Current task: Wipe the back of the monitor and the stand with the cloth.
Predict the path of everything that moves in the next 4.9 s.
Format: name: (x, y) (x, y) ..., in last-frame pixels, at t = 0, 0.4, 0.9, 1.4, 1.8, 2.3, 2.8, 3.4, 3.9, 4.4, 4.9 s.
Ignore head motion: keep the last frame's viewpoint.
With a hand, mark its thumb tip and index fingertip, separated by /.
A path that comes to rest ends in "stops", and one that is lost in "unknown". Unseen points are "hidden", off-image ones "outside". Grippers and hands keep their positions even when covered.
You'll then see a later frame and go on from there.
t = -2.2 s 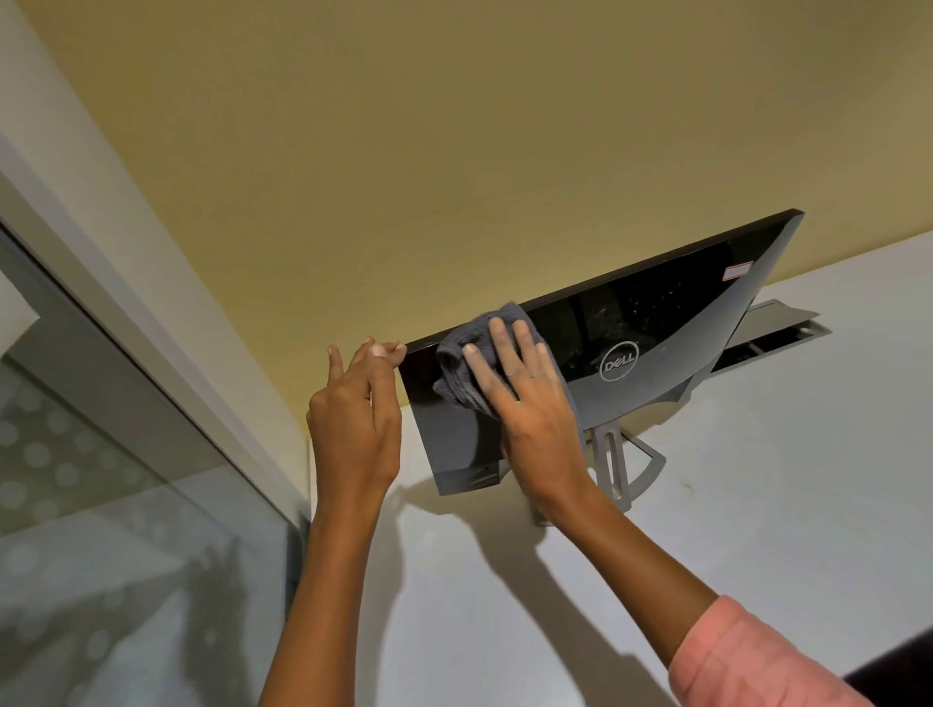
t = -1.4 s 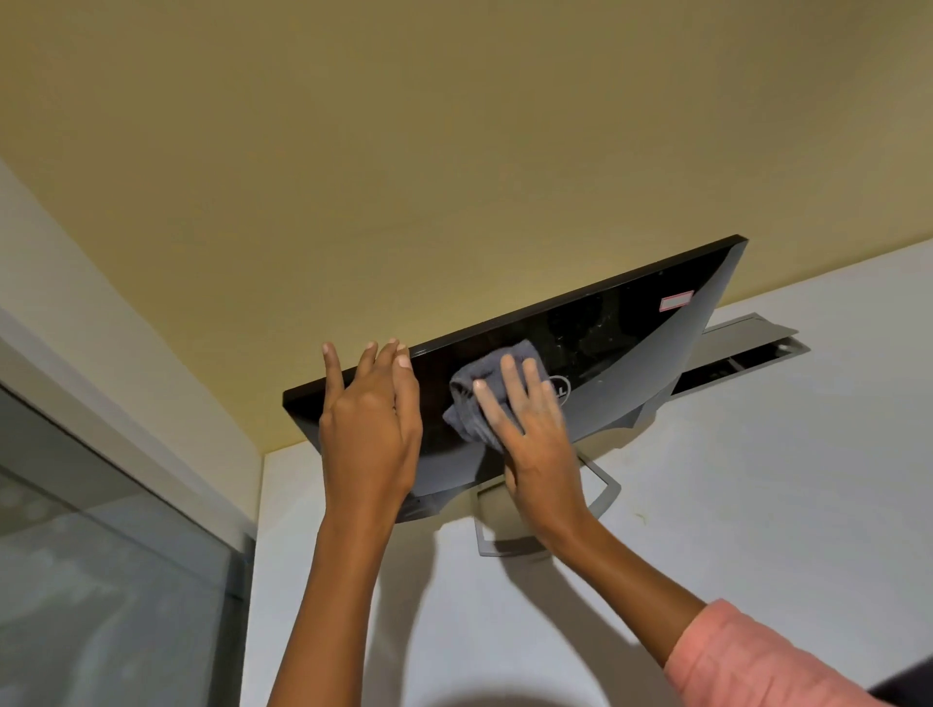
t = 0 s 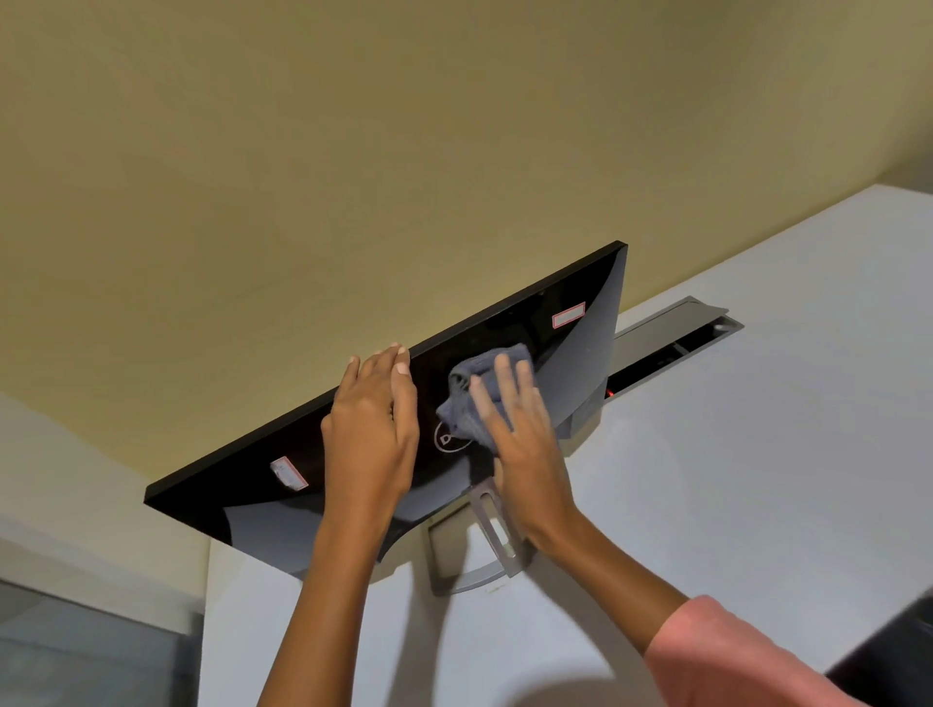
blue-grey cleaning cloth: (488, 396) (529, 320) (518, 320) (565, 378) (584, 325) (568, 323) (563, 389) (547, 383) (530, 349) (478, 370) (460, 436)
left hand: (394, 366)/(401, 345) (407, 361)/(414, 339) (450, 335)/(456, 321) (440, 336)/(452, 322) (437, 334)/(450, 319) (435, 337)/(449, 321) (439, 338)/(450, 321) (423, 358)/(423, 333) (314, 400)/(319, 390) (248, 440)/(256, 417) (257, 442)/(262, 418)
right hand: (514, 441)/(473, 372) (553, 379)/(539, 296) (556, 367)/(516, 289) (557, 405)/(578, 336) (586, 359)/(605, 287) (574, 363)/(592, 282) (552, 406)/(573, 337) (552, 432)/(537, 358) (567, 402)/(518, 330) (529, 400)/(466, 345) (494, 462)/(429, 421)

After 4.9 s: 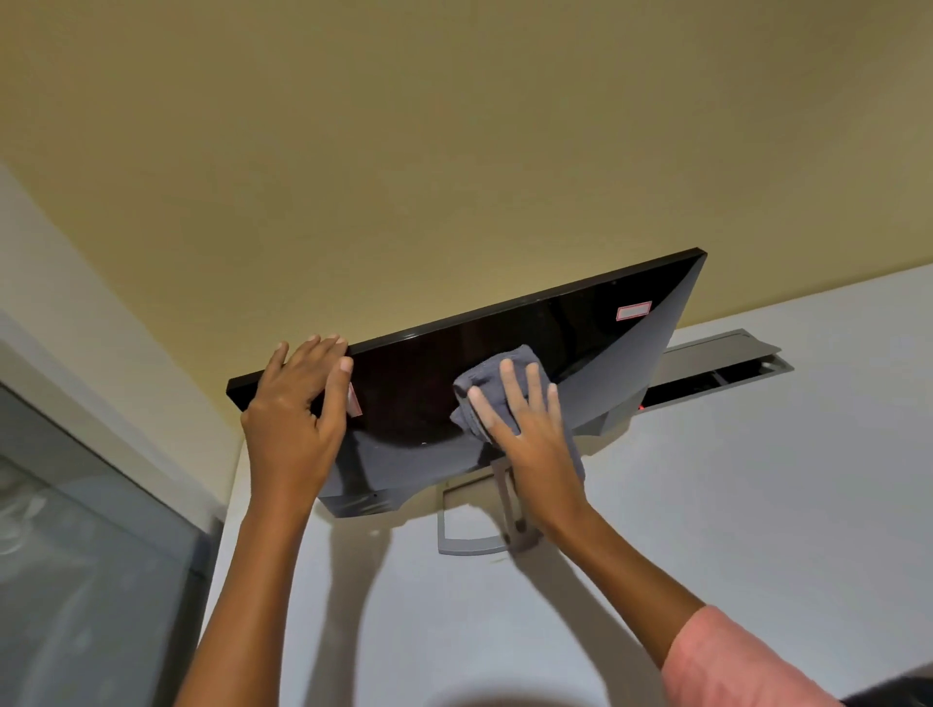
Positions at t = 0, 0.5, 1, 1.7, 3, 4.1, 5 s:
blue-grey cleaning cloth: (507, 402) (500, 364) (470, 418) (425, 432) (370, 454) (522, 442) (590, 397)
left hand: (339, 359)/(342, 341) (237, 385)/(255, 368) (185, 383)/(258, 367) (174, 382)/(258, 370) (175, 390)/(260, 369) (281, 382)/(279, 360) (450, 340)/(436, 312)
right hand: (533, 435)/(483, 382) (533, 402)/(469, 343) (472, 423)/(419, 411) (395, 444)/(354, 433) (326, 480)/(294, 464) (508, 449)/(467, 439) (609, 410)/(554, 385)

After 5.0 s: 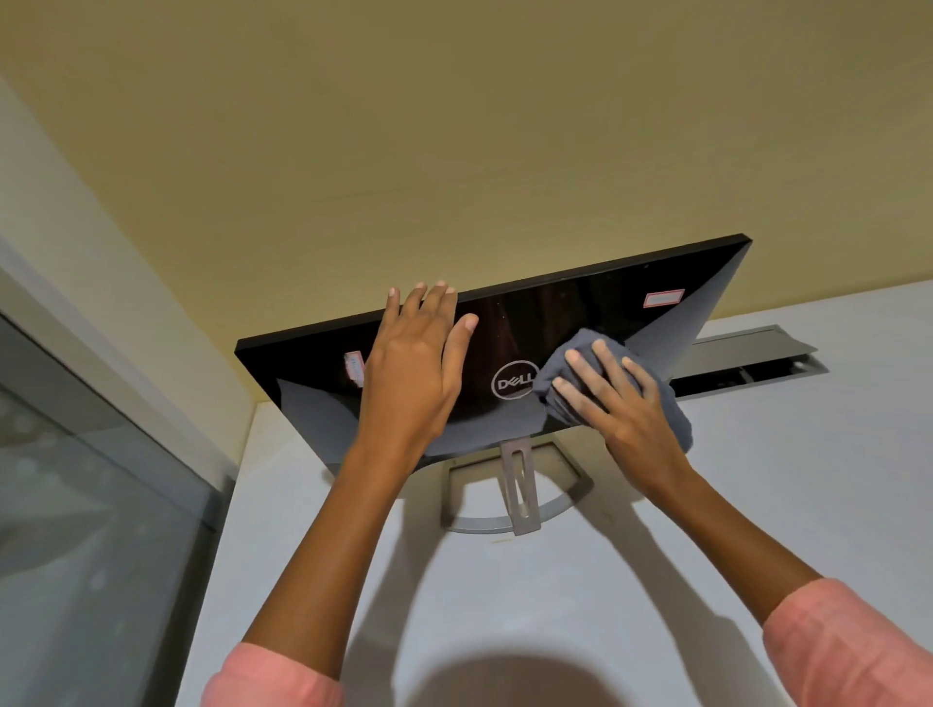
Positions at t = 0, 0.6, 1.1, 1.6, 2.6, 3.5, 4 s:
blue-grey cleaning cloth: (606, 385) (590, 406) (582, 323) (660, 346) (669, 307) (683, 317) (668, 370)
left hand: (461, 315)/(449, 285) (482, 310)/(473, 284) (508, 308)/(500, 275) (543, 307)/(538, 270) (585, 290)/(581, 263) (579, 296)/(578, 266) (581, 297)/(579, 268)
right hand: (626, 400)/(568, 370) (593, 424)/(551, 395) (596, 366)/(552, 318) (672, 391)/(653, 321) (667, 348)/(684, 270) (674, 354)/(701, 284) (673, 369)/(708, 323)

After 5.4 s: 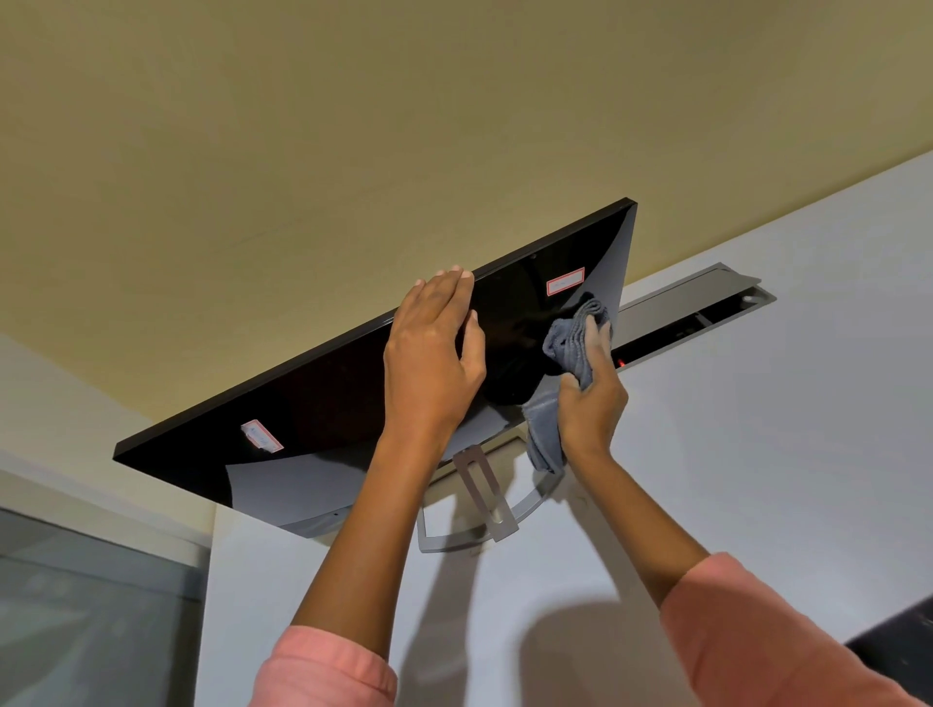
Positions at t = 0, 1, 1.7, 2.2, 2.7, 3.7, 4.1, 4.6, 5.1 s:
blue-grey cleaning cloth: (566, 367) (471, 437) (403, 488) (354, 480) (327, 494) (358, 500) (433, 449) (496, 435) (484, 430)
left hand: (462, 317)/(461, 277) (330, 376)/(330, 336) (128, 487)/(121, 441) (110, 503)/(106, 448) (100, 501)/(106, 447) (121, 502)/(104, 446) (169, 462)/(161, 416) (227, 420)/(214, 384) (314, 379)/(300, 347)
right hand: (566, 377)/(592, 320) (468, 478)/(454, 418) (437, 512)/(383, 482) (350, 496)/(302, 484) (298, 516)/(256, 507) (331, 536)/(298, 523) (401, 480)/(359, 476) (480, 470)/(430, 473) (471, 457)/(427, 462)

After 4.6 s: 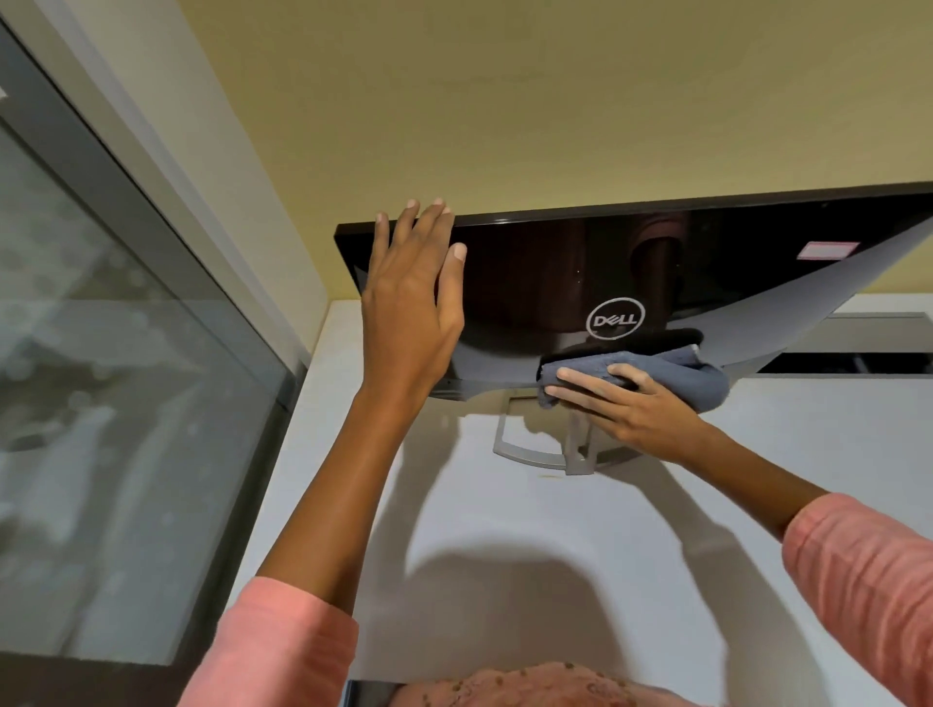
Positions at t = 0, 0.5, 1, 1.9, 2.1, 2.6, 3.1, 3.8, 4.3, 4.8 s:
blue-grey cleaning cloth: (636, 379) (630, 368) (751, 344) (757, 314) (732, 344) (724, 385) (746, 376) (729, 392) (720, 393) (703, 423)
left hand: (448, 245)/(442, 207) (540, 241)/(534, 203) (643, 237)/(634, 195) (709, 224)/(705, 193) (712, 224)/(708, 192) (712, 227)/(706, 193) (713, 229)/(707, 192) stops
right hand: (598, 404)/(556, 385) (604, 387)/(562, 373) (727, 351)/(683, 334) (759, 369)/(767, 295) (721, 385)/(759, 318) (721, 383)/(775, 352) (756, 375)/(801, 345) (757, 381)/(782, 373) (730, 380)/(777, 362) (674, 450)/(657, 399)

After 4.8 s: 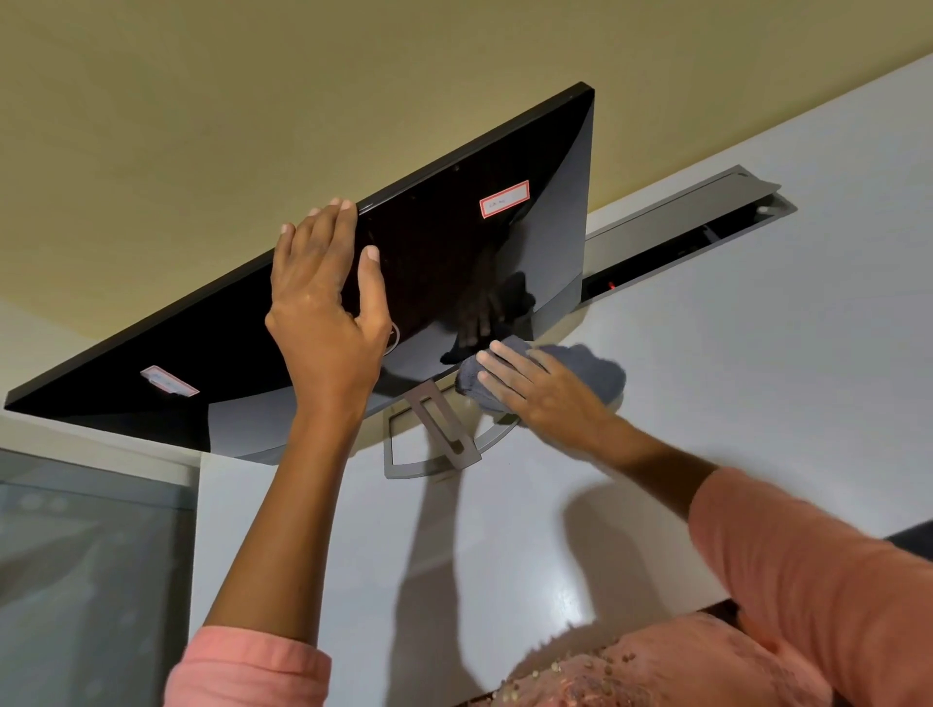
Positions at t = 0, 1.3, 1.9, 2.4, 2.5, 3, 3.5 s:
blue-grey cleaning cloth: (542, 376) (536, 335) (582, 313) (524, 341) (544, 330) (575, 351) (552, 329)
left hand: (360, 243)/(341, 205) (357, 256)/(344, 213) (356, 259)/(346, 213) (350, 271)/(342, 212) (348, 272)/(342, 212) (357, 262)/(342, 208) (300, 304)/(279, 239)
right hand: (530, 411)/(491, 373) (502, 374)/(469, 372) (555, 351)/(516, 349) (502, 380)/(465, 377) (528, 363)/(488, 359) (586, 382)/(587, 315) (558, 318)/(587, 285)

